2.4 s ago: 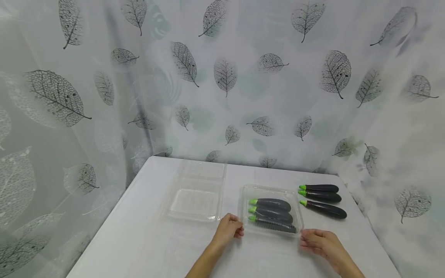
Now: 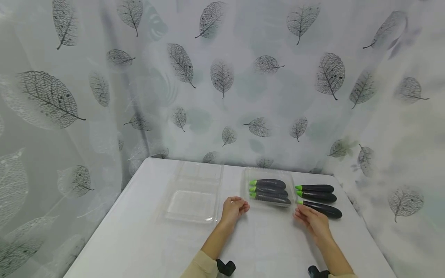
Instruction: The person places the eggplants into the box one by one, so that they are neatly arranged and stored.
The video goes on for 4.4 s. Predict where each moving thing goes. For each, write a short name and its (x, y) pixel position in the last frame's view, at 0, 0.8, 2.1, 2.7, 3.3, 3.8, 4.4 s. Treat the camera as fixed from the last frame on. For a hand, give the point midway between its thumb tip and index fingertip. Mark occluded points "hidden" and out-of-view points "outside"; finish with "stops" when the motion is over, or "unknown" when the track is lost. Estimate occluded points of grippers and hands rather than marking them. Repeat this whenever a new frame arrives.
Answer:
dark eggplant with green stem: (323, 209) (323, 209) (318, 208) (318, 208) (317, 207) (321, 204) (320, 197)
left hand: (245, 200) (239, 199) (172, 189) (157, 194) (164, 196) (165, 197) (167, 198)
right hand: (301, 207) (311, 207) (325, 208) (326, 208) (326, 210) (330, 208) (328, 200)

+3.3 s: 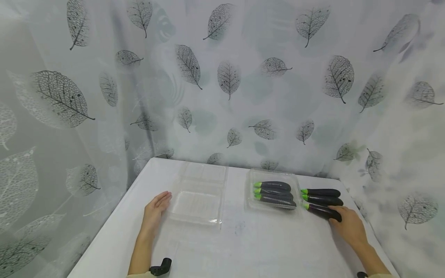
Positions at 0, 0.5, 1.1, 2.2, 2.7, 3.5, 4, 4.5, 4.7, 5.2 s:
clear plastic clamshell box: (199, 195) (200, 196) (203, 197) (206, 200) stops
dark eggplant with green stem: (324, 212) (328, 208) (328, 201) (300, 191) (279, 191) (252, 194) (243, 194) (233, 194) (229, 194) (220, 195)
left hand: (169, 196) (170, 197) (173, 199) (177, 204) stops
right hand: (333, 214) (337, 212) (335, 205) (306, 195) (286, 195) (258, 196) (250, 197) (240, 196) (235, 196) (226, 196)

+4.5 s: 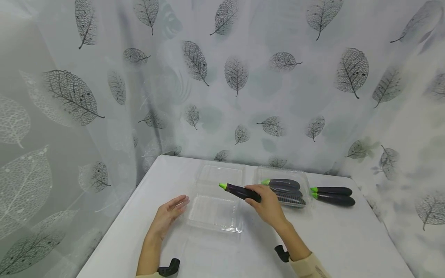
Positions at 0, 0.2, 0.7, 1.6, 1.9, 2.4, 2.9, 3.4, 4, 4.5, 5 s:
dark eggplant with green stem: (241, 192) (237, 192) (228, 193) (217, 196) (217, 199) (218, 199) stops
right hand: (248, 194) (243, 194) (233, 194) (223, 197) (223, 199) (224, 200) (225, 200) (229, 196) (247, 192) (262, 190) (275, 188)

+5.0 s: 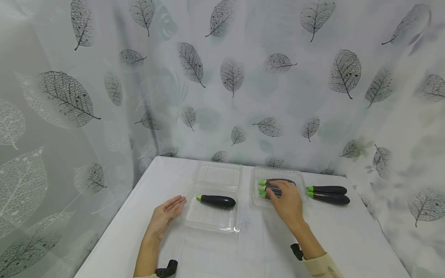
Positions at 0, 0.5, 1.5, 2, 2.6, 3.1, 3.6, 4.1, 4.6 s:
right hand: (271, 188) (282, 188) (308, 188) (319, 189) (328, 196) (334, 198) (334, 199) (337, 198) (339, 195)

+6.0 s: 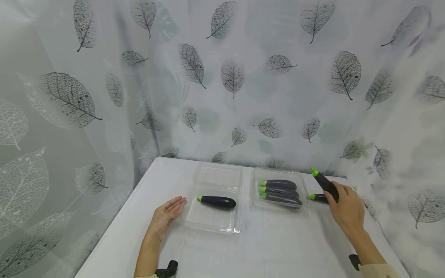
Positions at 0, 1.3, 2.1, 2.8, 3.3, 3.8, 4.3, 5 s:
dark eggplant with green stem: (327, 186) (301, 187) (286, 186) (272, 187) (263, 189) (254, 190) (245, 192) (235, 193)
right hand: (333, 188) (304, 189) (289, 189) (274, 190) (266, 191) (257, 192) (247, 194) (237, 195)

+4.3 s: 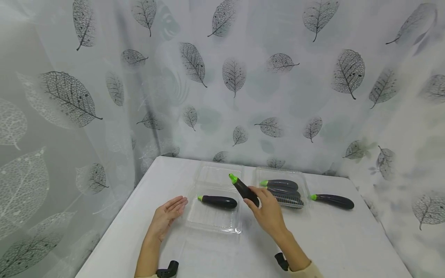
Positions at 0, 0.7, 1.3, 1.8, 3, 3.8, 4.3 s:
dark eggplant with green stem: (246, 192) (236, 193) (226, 196) (219, 200) (213, 208) stops
right hand: (249, 194) (238, 196) (228, 198) (222, 202) (219, 209) stops

